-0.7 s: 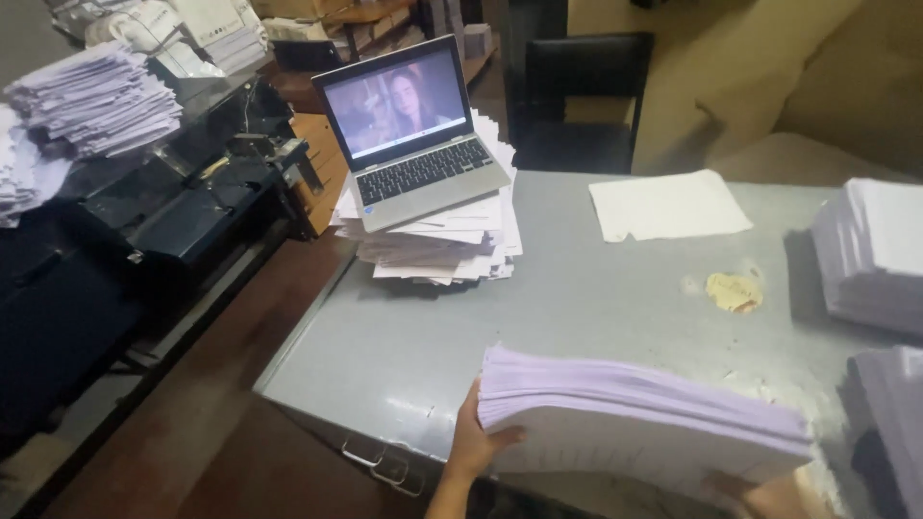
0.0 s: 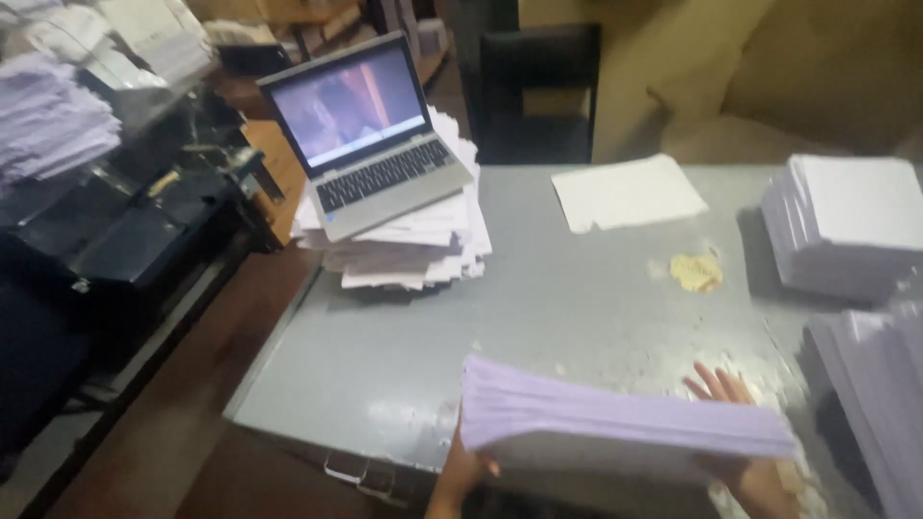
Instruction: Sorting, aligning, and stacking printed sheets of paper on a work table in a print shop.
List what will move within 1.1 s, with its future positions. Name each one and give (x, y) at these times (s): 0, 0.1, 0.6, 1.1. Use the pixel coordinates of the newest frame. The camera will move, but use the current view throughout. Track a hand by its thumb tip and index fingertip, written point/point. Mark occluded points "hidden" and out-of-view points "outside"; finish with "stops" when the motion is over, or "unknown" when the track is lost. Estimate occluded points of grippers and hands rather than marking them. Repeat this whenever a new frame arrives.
thick stack of printed sheets: (623, 430) (626, 418) (623, 403) (619, 394)
left hand: (509, 453)/(480, 393) (514, 455)/(480, 386) (595, 470)/(528, 348) (689, 455)/(658, 333)
right hand: (694, 435)/(707, 374) (696, 453)/(721, 366) (673, 438)/(713, 386) (675, 439)/(701, 395)

